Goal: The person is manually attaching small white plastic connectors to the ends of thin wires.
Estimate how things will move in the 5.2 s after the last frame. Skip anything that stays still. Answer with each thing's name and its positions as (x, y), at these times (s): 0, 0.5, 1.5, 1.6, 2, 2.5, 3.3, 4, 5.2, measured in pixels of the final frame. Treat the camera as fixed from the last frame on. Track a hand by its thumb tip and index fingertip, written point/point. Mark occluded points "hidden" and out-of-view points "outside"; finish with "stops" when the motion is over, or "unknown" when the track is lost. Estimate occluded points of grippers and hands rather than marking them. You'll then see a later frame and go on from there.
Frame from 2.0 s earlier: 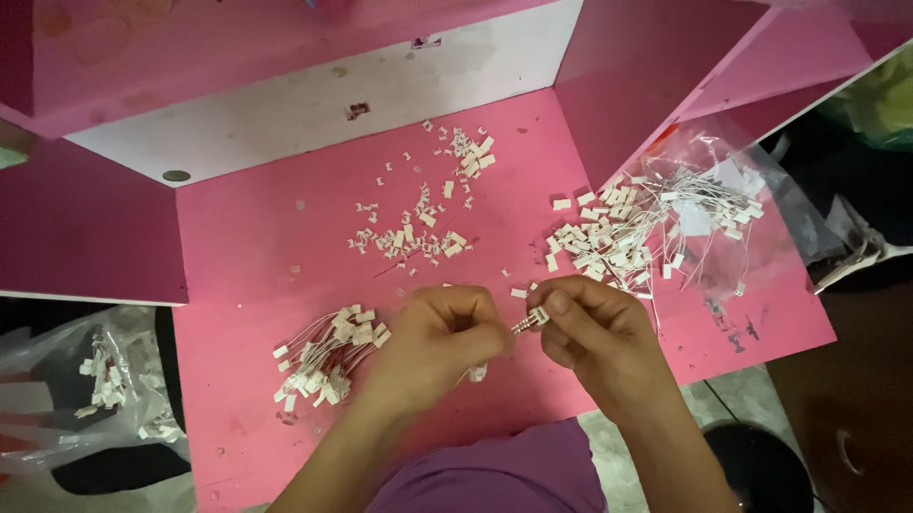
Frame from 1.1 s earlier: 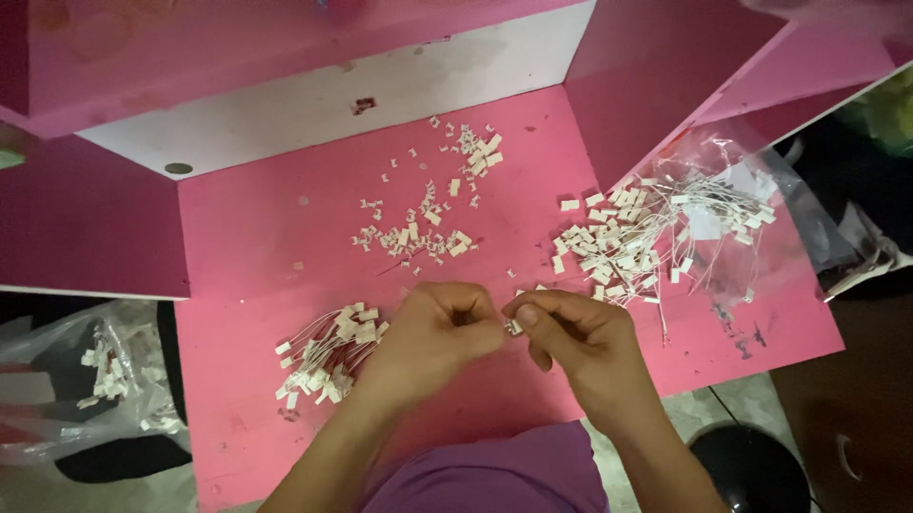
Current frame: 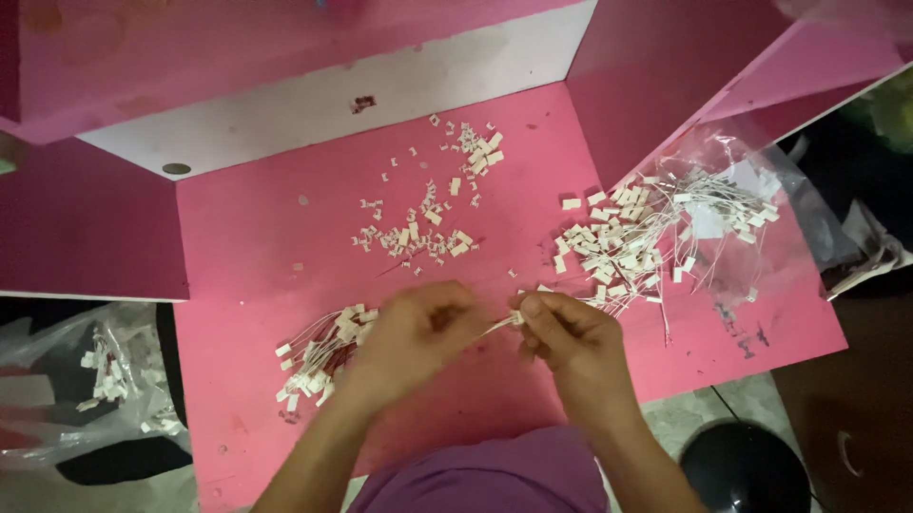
white wire pair with connector: (498, 325) (468, 379) (481, 356) (481, 356) (461, 392) (478, 340) (399, 335) hidden hidden
red wire with round piece and white connector: (516, 319) (519, 351) (496, 348) (496, 346) (502, 353) (511, 327) (421, 332) hidden hidden
left hand: (480, 320)/(480, 325) (425, 274)/(418, 273) (489, 338)/(493, 324) (491, 341)/(495, 328) (499, 353)/(501, 331) (499, 343)/(504, 318) (400, 343)/(400, 325) (463, 323)/(467, 304) (494, 289)/(501, 288)
right hand: (535, 304)/(519, 303) (527, 329)/(521, 346) (505, 331)/(500, 338) (505, 334)/(500, 337) (517, 341)/(509, 338) (529, 315)/(518, 312) (523, 318)/(524, 318) (625, 278)/(616, 281) (507, 353)/(500, 346)

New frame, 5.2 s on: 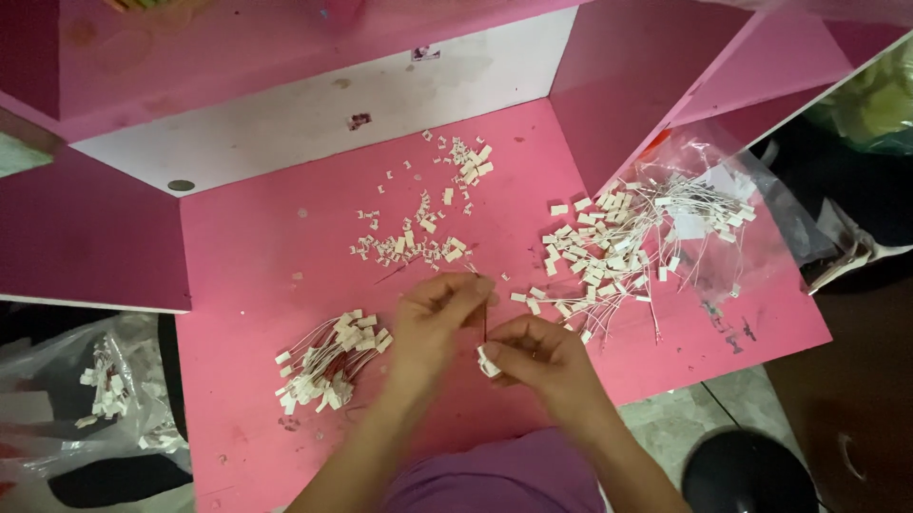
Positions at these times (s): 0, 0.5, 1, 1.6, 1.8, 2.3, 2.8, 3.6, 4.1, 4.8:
red wire with round white piece: (486, 342) (500, 369) (508, 363) (428, 359) (426, 365) (462, 373) (461, 373) (484, 311) hidden hidden
white plastic connector housing: hidden hidden hidden hidden (534, 302) (509, 305) (499, 308) stops
left hand: (481, 288)/(488, 288) (506, 328)/(501, 335) (498, 325)/(501, 324) (437, 316)/(431, 327) (439, 323)/(435, 332) (475, 324)/(472, 336) (476, 318)/(470, 336) (475, 323)/(481, 326) (479, 323)/(483, 330) (470, 319)/(474, 318)
right hand: (496, 351)/(490, 345) (521, 301)/(513, 299) (518, 295)/(509, 299) (526, 311)/(540, 304) (528, 308)/(542, 302) (526, 292)/(515, 282) (515, 296)/(513, 289) (525, 291)/(506, 281) (514, 294)/(494, 293) (514, 291)/(494, 291)

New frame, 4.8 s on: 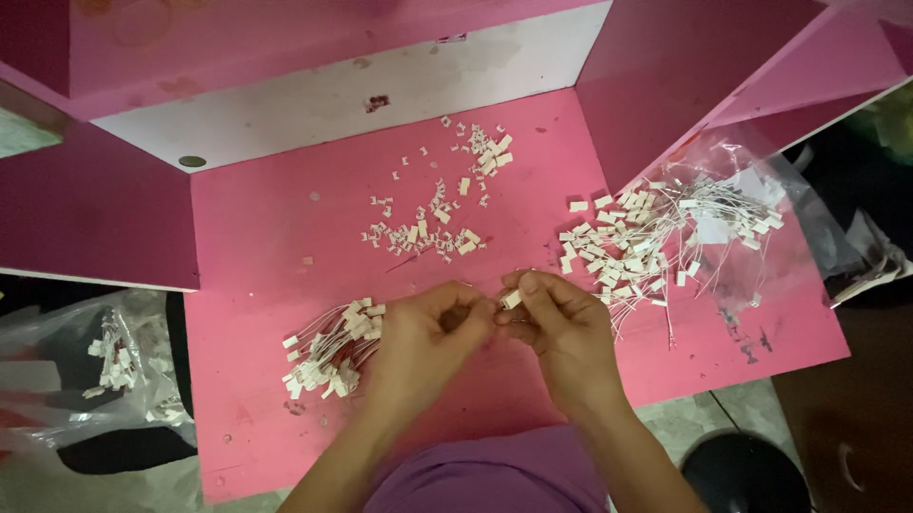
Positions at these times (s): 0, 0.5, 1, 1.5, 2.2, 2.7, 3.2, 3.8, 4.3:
red wire with round white piece: hidden hidden (496, 336) (468, 341) (484, 378) (497, 322) (514, 331) (520, 376) (482, 426)
white plastic connector housing: (512, 299) (504, 303) (522, 328) (500, 326) (511, 345) (518, 316) (526, 327) (544, 355) (494, 400)
white wire pair with connector: hidden (569, 289) (569, 289) (569, 289) (569, 289) (569, 289) (569, 289) (561, 295) (497, 319)
left hand: (485, 310)/(488, 308) (487, 312)/(478, 310) (429, 269)/(428, 267) (475, 290)/(470, 286) (498, 331)/(505, 315) (500, 335)/(499, 312) (517, 339)/(518, 322) (536, 303)/(541, 288) (499, 303)/(512, 305)
right hand: (531, 283)/(509, 282) (523, 287)/(504, 285) (534, 314)/(521, 319) (508, 310)/(495, 313) (515, 322)/(504, 332) (535, 304)/(526, 309) (540, 317)/(529, 322) (553, 337)/(543, 337) (494, 374)/(483, 378)

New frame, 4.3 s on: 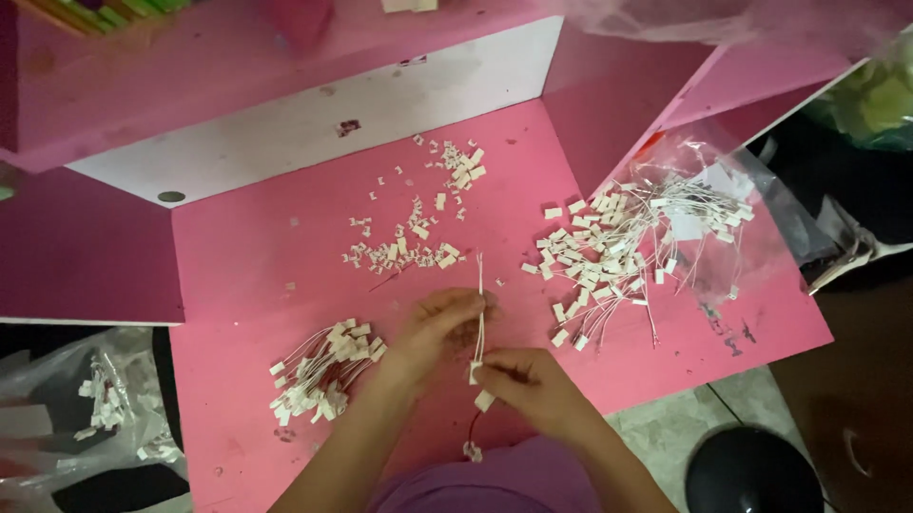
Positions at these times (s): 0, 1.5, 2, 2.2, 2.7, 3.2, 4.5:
red wire with round white piece: (474, 427) (480, 379) hidden hidden hidden (472, 366) hidden
white plastic connector housing: (484, 400) (523, 323) (498, 330) (496, 335) (488, 332) (506, 342) (479, 333)
white wire pair with connector: (479, 321) (498, 342) (483, 340) (477, 347) (467, 363) (458, 375) (455, 341)
left hand: (480, 304)/(492, 306) (481, 352)/(474, 363) (476, 345)/(468, 358) (478, 343)/(469, 355) (481, 340)/(480, 348) (372, 283)/(372, 282) (468, 349)/(477, 319)
right hand: (482, 375)/(472, 380) (540, 297)/(518, 309) (510, 315)/(497, 313) (503, 321)/(491, 316) (494, 319)/(487, 314) (510, 324)/(507, 341) (494, 319)/(497, 322)

